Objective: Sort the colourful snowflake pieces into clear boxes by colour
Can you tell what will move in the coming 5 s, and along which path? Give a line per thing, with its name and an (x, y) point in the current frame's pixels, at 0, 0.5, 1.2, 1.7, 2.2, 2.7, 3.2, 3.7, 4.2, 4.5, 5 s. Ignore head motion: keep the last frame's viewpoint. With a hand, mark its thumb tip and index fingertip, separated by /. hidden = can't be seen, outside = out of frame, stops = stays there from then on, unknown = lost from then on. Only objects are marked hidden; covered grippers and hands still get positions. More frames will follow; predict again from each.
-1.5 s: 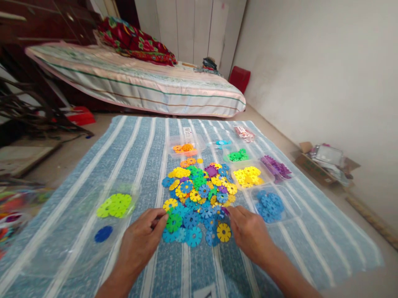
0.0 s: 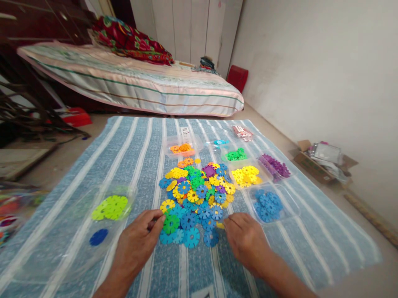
right hand: (230, 226)/(223, 228) (229, 210)/(225, 210) (229, 217)/(222, 214) (239, 230)/(233, 229) (239, 234)/(229, 233) (223, 170)/(218, 173) (214, 182)/(213, 189) (212, 247)/(210, 245) (246, 221)/(240, 217) (238, 218)/(234, 212) (205, 224)/(201, 220)

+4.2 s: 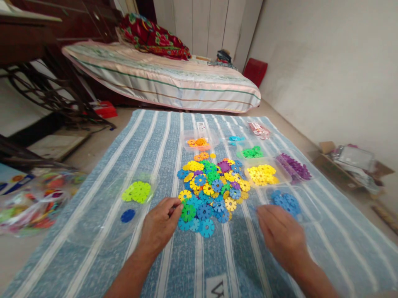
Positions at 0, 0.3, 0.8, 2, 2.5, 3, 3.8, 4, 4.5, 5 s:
yellow snowflake piece: (231, 204) (231, 204) (231, 204) (231, 204) (227, 193) hidden hidden hidden hidden hidden
left hand: (182, 206)/(182, 207) (182, 206)/(183, 208) (181, 206)/(182, 208) (181, 206)/(180, 195) (182, 206)/(180, 197) (182, 206)/(182, 199) stops
right hand: (262, 217)/(256, 213) (254, 213)/(250, 207) (220, 215)/(216, 211) (244, 200)/(240, 194) (228, 193)/(225, 197) (244, 156)/(242, 156) (207, 217)/(205, 222) (244, 206)/(240, 208) (234, 199)/(235, 198) (245, 200)/(240, 201)

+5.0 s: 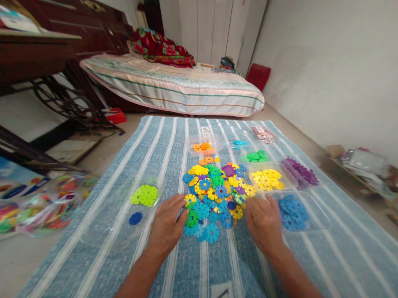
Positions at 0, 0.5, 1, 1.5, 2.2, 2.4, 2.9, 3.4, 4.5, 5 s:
dark blue snowflake piece: (231, 205) (231, 205) (229, 206) (226, 208) (134, 216) (135, 208) hidden hidden hidden hidden
blue snowflake piece: hidden hidden hidden hidden hidden hidden hidden hidden (238, 211) (291, 200)
left hand: (187, 210)/(188, 203) (187, 210)/(188, 202) (187, 210)/(187, 202) (188, 214)/(191, 204) (151, 202)/(155, 195) (134, 208)/(140, 203) (130, 210)/(132, 202) (190, 213)/(194, 206) (193, 216)/(193, 208) (193, 216)/(192, 206)
right hand: (250, 204)/(245, 205) (260, 213)/(257, 211) (230, 207)/(227, 204) (231, 207)/(226, 208) (237, 210)/(232, 208) (241, 215)/(236, 212) (227, 224)/(225, 215) (224, 223)/(221, 221) (246, 210)/(240, 209) (300, 203)/(294, 201)

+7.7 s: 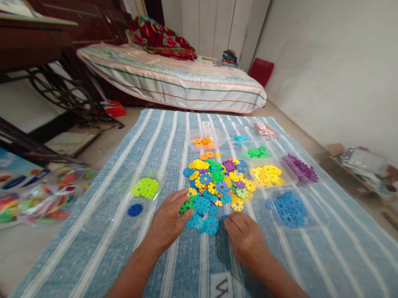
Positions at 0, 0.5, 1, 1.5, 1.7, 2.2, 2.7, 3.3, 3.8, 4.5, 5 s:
turquoise snowflake piece: (202, 205) (202, 205) (202, 205) (208, 216) (211, 195) (233, 138) hidden hidden hidden hidden hidden
turquoise snowflake piece: hidden hidden hidden hidden (199, 227) (199, 227) (199, 227) (199, 227) (201, 224) (231, 138) hidden
right hand: (231, 227)/(222, 224) (265, 211)/(264, 206) (201, 213)/(204, 202) (209, 214)/(209, 216) (213, 198)/(211, 201) (239, 131)/(238, 129) (223, 211)/(218, 212) (209, 236)/(209, 221) (204, 230)/(198, 228) (235, 134)/(236, 138) (205, 192)/(205, 194)

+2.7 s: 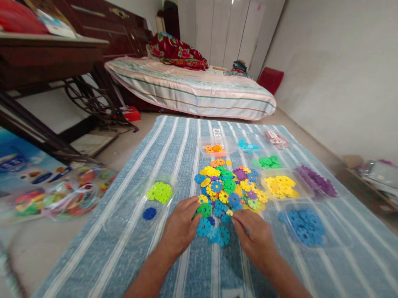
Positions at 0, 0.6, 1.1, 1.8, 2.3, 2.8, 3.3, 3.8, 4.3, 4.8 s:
turquoise snowflake piece: (214, 235) (214, 235) (214, 233) (244, 146) hidden hidden hidden hidden hidden hidden
turquoise snowflake piece: (203, 228) (203, 228) (203, 228) (203, 228) (203, 228) (200, 229) (215, 213) (247, 141) hidden hidden
left hand: (198, 213)/(202, 205) (200, 214)/(203, 206) (200, 214)/(205, 206) (197, 213)/(202, 205) (198, 214)/(203, 206) (196, 213)/(202, 205) (196, 213)/(202, 204) (196, 212)/(200, 204) (205, 211)/(201, 198) (205, 206)/(202, 195)
right hand: (237, 221)/(231, 221) (221, 245)/(221, 229) (216, 239)/(210, 236) (248, 142)/(248, 146) (218, 199)/(218, 201) (200, 234)/(199, 224) (219, 223)/(212, 224) (252, 135)/(251, 140) (217, 229)/(223, 223) (214, 240)/(224, 224)

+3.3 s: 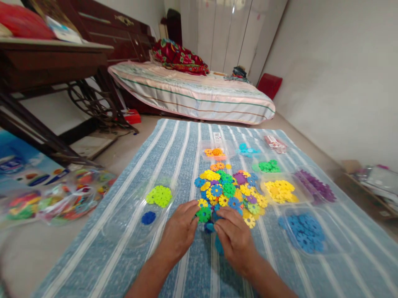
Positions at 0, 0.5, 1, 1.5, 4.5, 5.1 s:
turquoise snowflake piece: (216, 217) (248, 145) hidden hidden hidden hidden
turquoise snowflake piece: (220, 245) (220, 245) (220, 245) (220, 245) (220, 245) (228, 237)
left hand: (197, 216)/(202, 207) (196, 215)/(201, 208) (205, 214)/(202, 202) (205, 209)/(202, 198) (207, 214)/(204, 203) (206, 220)/(207, 207)
right hand: (219, 227)/(213, 228) (253, 138)/(252, 144) (217, 234)/(224, 227) (215, 244)/(225, 229) (225, 240)/(229, 231) (227, 246)/(230, 238)

